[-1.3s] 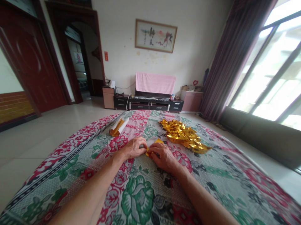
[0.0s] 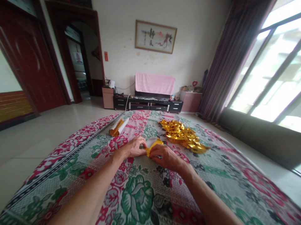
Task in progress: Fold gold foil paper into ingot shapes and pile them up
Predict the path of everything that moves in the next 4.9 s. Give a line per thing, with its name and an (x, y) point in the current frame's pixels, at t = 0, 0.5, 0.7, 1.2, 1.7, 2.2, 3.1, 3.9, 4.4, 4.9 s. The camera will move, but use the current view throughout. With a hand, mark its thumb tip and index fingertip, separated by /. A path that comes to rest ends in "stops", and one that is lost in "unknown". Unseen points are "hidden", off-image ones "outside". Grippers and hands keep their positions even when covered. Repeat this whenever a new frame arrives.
right hand: (153, 157)/(149, 160) (151, 157)/(150, 159) (152, 155)/(151, 157) (152, 149)/(151, 152) (152, 148)/(151, 152) (152, 148)/(151, 151) (152, 148)/(151, 151) (151, 147)/(151, 151) (152, 149)/(151, 150) (152, 149)/(151, 153)

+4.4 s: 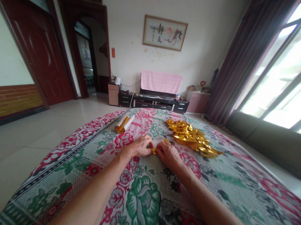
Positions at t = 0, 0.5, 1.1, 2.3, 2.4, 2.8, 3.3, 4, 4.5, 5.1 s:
left hand: (152, 151)/(153, 149) (152, 152)/(154, 150) (151, 151)/(154, 151) (152, 152)/(154, 151) (152, 152)/(154, 151) (152, 152)/(154, 151) (152, 152)/(153, 150) (152, 152)/(154, 151) (153, 152)/(154, 150) (144, 141)/(148, 143)
right hand: (158, 149)/(158, 150) (158, 149)/(158, 153) (161, 151)/(161, 155) (161, 151)/(161, 156) (161, 151)/(162, 156) (162, 152)/(160, 153) (157, 149)/(160, 150) stops

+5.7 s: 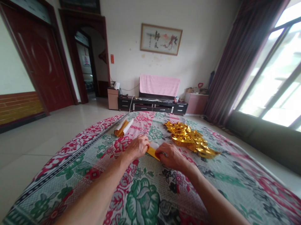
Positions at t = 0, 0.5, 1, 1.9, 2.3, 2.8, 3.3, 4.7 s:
left hand: (147, 146)/(149, 148) (148, 146)/(150, 148) (152, 156)/(154, 154) (150, 150)/(152, 152) (151, 152)/(155, 153) (150, 152)/(155, 155) (153, 150)/(153, 153) (153, 148)/(152, 150)

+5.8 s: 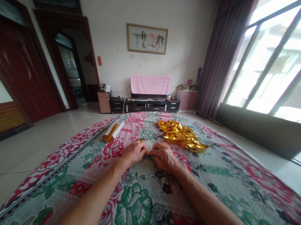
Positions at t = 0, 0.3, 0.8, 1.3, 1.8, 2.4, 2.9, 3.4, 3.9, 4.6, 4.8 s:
right hand: (157, 156)/(147, 155) (156, 157)/(147, 157) (162, 152)/(155, 146) (154, 153)/(149, 154) (152, 151)/(149, 155) (153, 153)/(148, 154) (153, 152)/(151, 155) (152, 152)/(151, 155) (153, 152)/(152, 155) (151, 153)/(149, 154) (151, 153)/(147, 153)

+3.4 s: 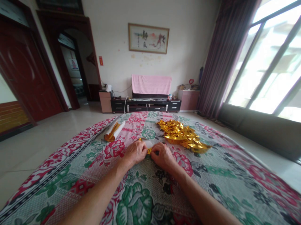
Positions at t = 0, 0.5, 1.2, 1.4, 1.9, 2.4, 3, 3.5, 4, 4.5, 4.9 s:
left hand: (145, 148)/(145, 150) (145, 148)/(145, 150) (146, 149)/(146, 151) (146, 149)/(146, 151) (145, 150)/(147, 151) (142, 150)/(146, 150) (142, 150)/(146, 149) (135, 144)/(142, 143) (137, 147)/(142, 148) (136, 147)/(142, 147) (137, 149)/(142, 150)

